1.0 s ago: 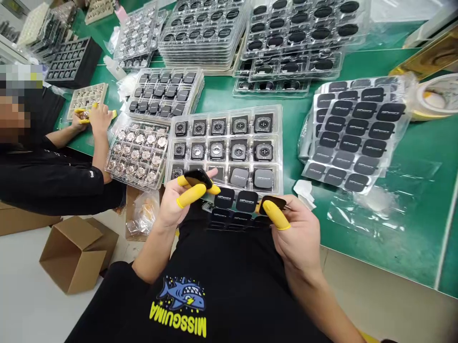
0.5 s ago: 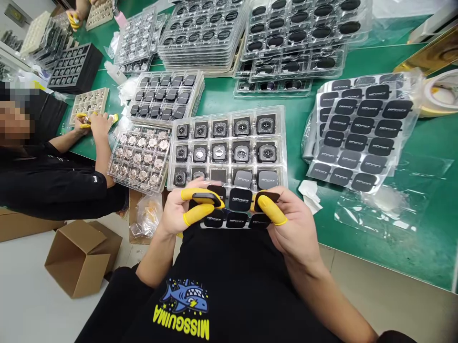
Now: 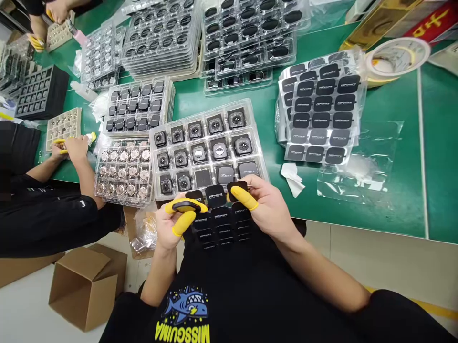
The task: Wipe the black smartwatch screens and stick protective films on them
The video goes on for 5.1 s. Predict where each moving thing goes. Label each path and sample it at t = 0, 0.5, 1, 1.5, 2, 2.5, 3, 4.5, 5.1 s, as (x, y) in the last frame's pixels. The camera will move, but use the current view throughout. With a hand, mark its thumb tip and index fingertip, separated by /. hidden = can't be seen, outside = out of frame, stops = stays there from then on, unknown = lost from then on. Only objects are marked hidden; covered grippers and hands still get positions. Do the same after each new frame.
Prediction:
black smartwatch body: (186, 206) (185, 199) (188, 195) (203, 193) (204, 194) (212, 196) (215, 203) (217, 209) (218, 211)
clear backing sheet of black protective films: (220, 217) (219, 206) (219, 205) (227, 223) (229, 231) (233, 226) (235, 221) hidden hidden
black protective film with white logo: (238, 191) (236, 200) (236, 196) (240, 216) (212, 205) (214, 201) (213, 207) (216, 210) (215, 212)
left hand: (194, 215)/(189, 206) (193, 206)/(186, 197) (196, 199)/(193, 194) (209, 201)/(211, 200) (219, 210)/(217, 199) (220, 214)/(209, 182) (221, 220)/(214, 191) (225, 224)/(217, 194) (224, 226)/(217, 196)
right hand: (228, 191)/(234, 196) (234, 199)/(231, 188) (243, 190)/(233, 196) (242, 209)/(243, 212) (205, 197)/(214, 199) (207, 196)/(216, 197) (210, 205)/(221, 203) (215, 204)/(219, 209) (214, 204)/(219, 210)

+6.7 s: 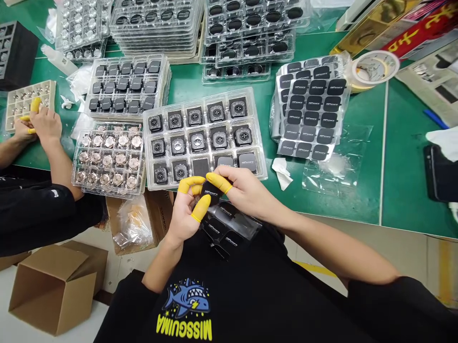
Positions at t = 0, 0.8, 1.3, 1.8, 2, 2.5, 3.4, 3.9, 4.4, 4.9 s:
black smartwatch body: (211, 191) (186, 190) (199, 170) stops
black smartwatch body: (180, 171) (180, 171) (180, 171) (180, 171) (178, 171) (179, 208) (217, 200) (205, 210) (199, 209) (195, 207)
clear backing sheet of black protective films: (229, 228) (205, 223) (187, 207) (186, 215) (186, 214) (189, 231) (200, 230) (208, 230) (201, 229) (202, 227)
black protective film with white logo: (211, 191) (186, 190) (199, 170) stops
left hand: (210, 199)/(203, 183) (186, 197)/(182, 183) (167, 201)/(160, 183) (167, 208)/(163, 193) (166, 208)/(164, 196) (178, 212)/(177, 196) (213, 210)/(214, 202) (207, 216)/(208, 211) (201, 215)/(201, 210) (198, 213)/(198, 208)
right hand: (206, 180)/(216, 191) (181, 196)/(193, 193) (203, 166)/(207, 170) (182, 177)/(183, 167) (180, 175)/(176, 165) (188, 204)/(177, 191) (197, 206)/(206, 200) (201, 168)/(206, 144) (196, 175)/(202, 137) (200, 171)/(203, 139)

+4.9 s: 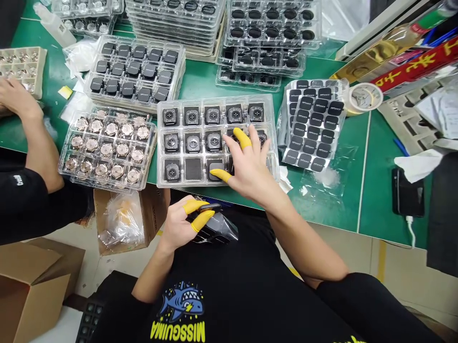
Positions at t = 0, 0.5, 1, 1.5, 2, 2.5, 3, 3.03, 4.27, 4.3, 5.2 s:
black smartwatch body: (210, 207) (219, 186) (245, 190) (260, 204) (255, 202) (251, 201) (250, 197) (250, 197) (249, 202) (249, 203) (241, 200)
clear backing sheet of black protective films: (218, 228) (232, 219) (250, 216) (267, 219) (267, 216) (266, 214) (261, 209) (261, 209) (265, 223) stops
white wiping cloth: (285, 179) (285, 179) (285, 179) (285, 179) (285, 179) (285, 179) (285, 179) (285, 179) (255, 199) (255, 199) (261, 195)
left hand: (213, 213)/(213, 208) (218, 192)/(218, 189) (243, 203)/(237, 197) (251, 230)/(247, 186) (250, 224)/(246, 191) (252, 220)/(243, 190) (245, 214)/(236, 187) (246, 214)/(237, 188) (248, 225)/(243, 189) (248, 226)/(243, 190) (239, 227)/(232, 185)
right hand: (211, 169)/(218, 137) (225, 199)/(226, 188) (249, 191)/(246, 187) (244, 194)/(247, 193) (252, 199)/(249, 196) (282, 199)/(284, 205) (353, 173)/(356, 176) (349, 170)/(353, 174) (275, 211)/(254, 210) (271, 212)/(249, 211) (275, 206)/(261, 197)

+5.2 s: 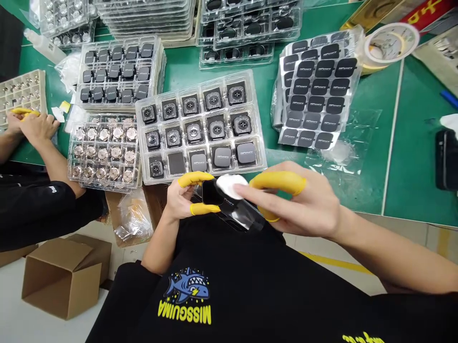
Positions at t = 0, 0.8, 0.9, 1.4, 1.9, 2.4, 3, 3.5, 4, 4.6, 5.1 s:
clear backing sheet of black protective films: (240, 213) (235, 212) (234, 211) (239, 216) (236, 211) (239, 218) (237, 225) (237, 211) (235, 206) (236, 225) (236, 205)
white wiping cloth: (232, 186) (230, 173) (232, 168) (213, 182) (236, 181) (211, 179) (216, 198) (230, 176) (221, 164) (207, 190) (230, 179)
left hand: (217, 218)/(209, 178) (213, 218)/(206, 179) (212, 216)/(205, 178) (215, 222)/(209, 182) (209, 221)/(204, 180) (218, 220)/(213, 181) (218, 220)/(214, 180) (215, 215)/(207, 177) (216, 206)/(205, 174) (219, 223)/(214, 185) (217, 208)/(206, 174)
right hand: (249, 196)/(229, 188) (242, 184)/(224, 186) (249, 181)/(227, 182) (232, 195)/(208, 190) (258, 192)/(238, 189) (232, 190)/(217, 185) (235, 210)/(216, 206) (247, 187)/(226, 184) (241, 166)/(220, 166) (224, 200)/(206, 194) (253, 190)/(231, 181)

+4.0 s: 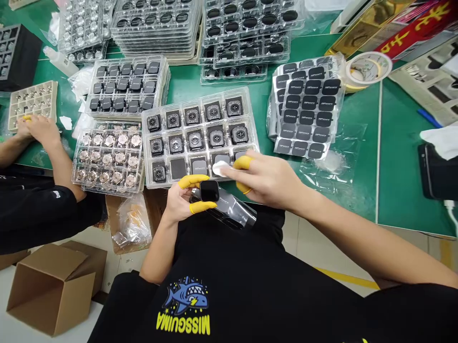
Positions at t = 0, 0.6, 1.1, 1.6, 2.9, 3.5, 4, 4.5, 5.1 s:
black smartwatch body: (209, 191) (210, 200) (211, 191) (209, 194) (211, 196) (213, 197) (210, 192) (214, 195) (213, 200)
clear backing sheet of black protective films: (234, 210) (235, 227) (235, 208) (238, 210) (236, 222) (240, 222) (239, 202) (243, 198) (241, 208)
white wiping cloth: (221, 169) (207, 192) (229, 181) (226, 169) (226, 197) (209, 185) (296, 154) (283, 161) (283, 161)
black protective film with white logo: hidden hidden hidden hidden hidden hidden (228, 195) (234, 195) (241, 191)
left hand: (216, 208)/(206, 178) (219, 225)/(214, 188) (217, 210)/(207, 178) (217, 215)/(206, 181) (217, 221)/(209, 181) (218, 220)/(213, 186) (218, 213)/(205, 180) (222, 214)/(207, 182) (219, 221)/(208, 186)
right hand: (240, 172)/(220, 171) (223, 203)/(206, 196) (251, 193)/(230, 183) (240, 176)/(221, 173) (246, 211)/(222, 207) (226, 194)/(209, 185) (302, 167)/(299, 150) (235, 206)/(239, 183) (245, 198)/(248, 197)

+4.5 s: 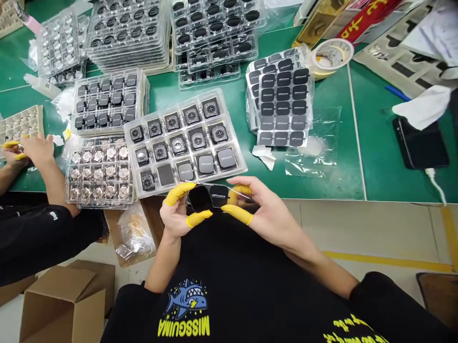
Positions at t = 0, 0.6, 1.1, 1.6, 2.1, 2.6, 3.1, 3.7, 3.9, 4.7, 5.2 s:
black smartwatch body: (200, 198) (199, 204) (191, 206) (199, 208) (207, 211) (202, 203) stops
clear backing sheet of black protective films: (227, 197) (226, 207) (225, 201) (226, 205) (226, 202) (221, 200) (196, 203) (194, 205) (193, 205) (191, 206) (188, 206)
black protective film with white logo: (219, 195) (224, 191) (227, 191) (224, 194) (226, 197) (222, 195) (210, 199) (211, 199) (210, 199) (208, 201) (204, 201)
left hand: (209, 216)/(191, 187) (207, 223)/(194, 191) (200, 223)/(189, 191) (207, 229)/(196, 195) (216, 230)/(204, 198) (208, 223)/(199, 191) (218, 227)/(207, 189) (217, 226)/(206, 188) (216, 226)/(207, 188) (217, 227)/(206, 187) (214, 226)/(202, 188)
right hand: (221, 207)/(224, 183) (226, 197)/(233, 196) (233, 196)/(235, 197) (229, 197)/(226, 192) (228, 194)/(226, 193) (232, 200)/(230, 207) (220, 200)/(230, 202) (212, 196)/(214, 201) (212, 196)/(214, 201) (209, 196)/(212, 199) (202, 203)/(204, 188)

